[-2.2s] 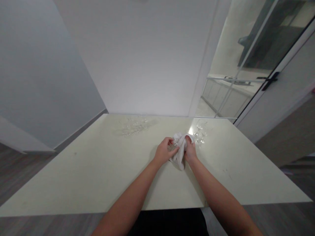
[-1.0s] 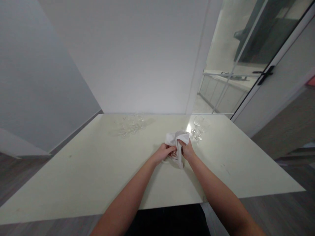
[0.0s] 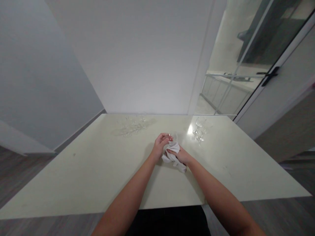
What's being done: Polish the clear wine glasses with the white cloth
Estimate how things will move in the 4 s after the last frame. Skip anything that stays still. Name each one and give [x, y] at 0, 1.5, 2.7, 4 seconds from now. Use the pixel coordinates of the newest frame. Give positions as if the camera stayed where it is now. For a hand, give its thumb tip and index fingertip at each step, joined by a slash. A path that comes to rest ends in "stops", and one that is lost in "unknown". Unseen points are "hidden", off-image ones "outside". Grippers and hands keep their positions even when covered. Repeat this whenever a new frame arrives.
left hand: [169, 139]/[169, 137] [170, 142]/[171, 136] [168, 140]/[170, 136] [166, 136]/[163, 128]

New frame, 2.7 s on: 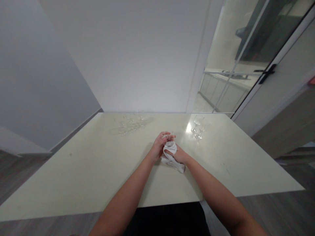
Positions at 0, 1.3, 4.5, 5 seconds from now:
white cloth: [171, 155] [170, 151] [165, 151] [168, 149]
clear wine glass: [168, 140] [165, 135] [200, 148] [203, 138]
left hand: [167, 139]/[168, 134] [164, 135]/[161, 127] [203, 153]/[202, 148] [195, 143]/[191, 132]
right hand: [163, 151]/[162, 147] [165, 145]/[165, 140] [170, 141]/[170, 144] unknown

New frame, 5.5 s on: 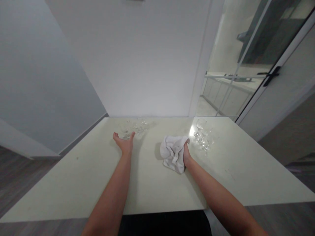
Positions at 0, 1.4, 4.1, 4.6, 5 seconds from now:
white cloth: [174, 151] [180, 149] stops
clear wine glass: [125, 132] [173, 147] [173, 150] stops
left hand: [133, 132]/[115, 132] [175, 148]/[175, 148] [178, 149]/[175, 150] stops
right hand: [185, 139]/[170, 144] [186, 137]/[172, 143] [179, 140]/[180, 138] stops

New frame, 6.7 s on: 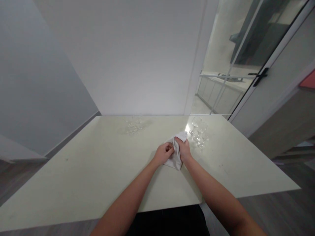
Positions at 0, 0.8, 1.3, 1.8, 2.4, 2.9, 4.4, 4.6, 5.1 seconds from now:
white cloth: [177, 149] [176, 146] [176, 148] [173, 150] [171, 150] [170, 161] stops
clear wine glass: [170, 149] [170, 154] [169, 152] [169, 143] [166, 140] [167, 141] stops
left hand: [175, 149]/[173, 151] [174, 145]/[175, 153] [174, 145]/[173, 152] [169, 140]/[171, 147] [170, 143]/[162, 136] [167, 142]/[165, 137] [166, 144]/[167, 138] stops
right hand: [176, 138]/[178, 137] [177, 140]/[175, 141] [175, 140]/[175, 140] [169, 144]/[168, 143] [168, 147]/[167, 146] [164, 151]/[162, 147] stops

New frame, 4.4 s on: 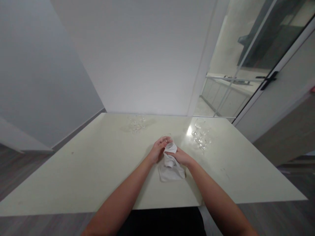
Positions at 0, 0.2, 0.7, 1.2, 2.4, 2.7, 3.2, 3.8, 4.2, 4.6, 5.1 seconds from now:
white cloth: [170, 164] [171, 164] [171, 163] [171, 160] [170, 157] [169, 157] [170, 158] [172, 145] [167, 154] stops
clear wine glass: [168, 143] [168, 142] [167, 143] [168, 140] [162, 137] [161, 138] [160, 136] [165, 141] [165, 140] [165, 141] [163, 140]
left hand: [168, 144]/[169, 138] [167, 143]/[170, 138] [168, 144]/[169, 138] [170, 142]/[167, 137] [164, 139]/[159, 131] [160, 136]/[157, 131] [160, 136]/[156, 129] [163, 136]/[164, 133] [165, 139]/[165, 135] [168, 143]/[168, 135] [165, 137]/[163, 134]
right hand: [166, 152]/[164, 148] [166, 152]/[164, 146] [166, 153]/[162, 148] [166, 148]/[163, 144] [172, 142]/[172, 141] [173, 142]/[172, 142] [173, 142]/[171, 142] [169, 146]/[168, 145] [165, 153]/[163, 149] [163, 152]/[161, 151] [164, 150]/[162, 147]

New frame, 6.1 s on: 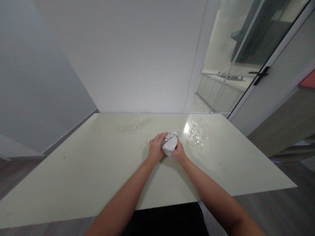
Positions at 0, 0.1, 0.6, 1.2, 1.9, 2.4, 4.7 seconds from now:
white cloth: [170, 144] [170, 144] [168, 145] [168, 145] [168, 144] [168, 144] [163, 140]
clear wine glass: [162, 142] [162, 143] [161, 144] [161, 143] [161, 143] [161, 143] [185, 123]
left hand: [165, 147]/[168, 134] [166, 148]/[169, 135] [166, 147]/[169, 136] [165, 147]/[169, 135] [166, 147]/[169, 136] [166, 148]/[168, 136] [188, 126]/[183, 118]
right hand: [168, 145]/[167, 140] [169, 146]/[166, 141] [168, 146]/[166, 143] [167, 145]/[164, 143] [167, 146]/[165, 143] [166, 146]/[164, 142] [161, 148]/[159, 144]

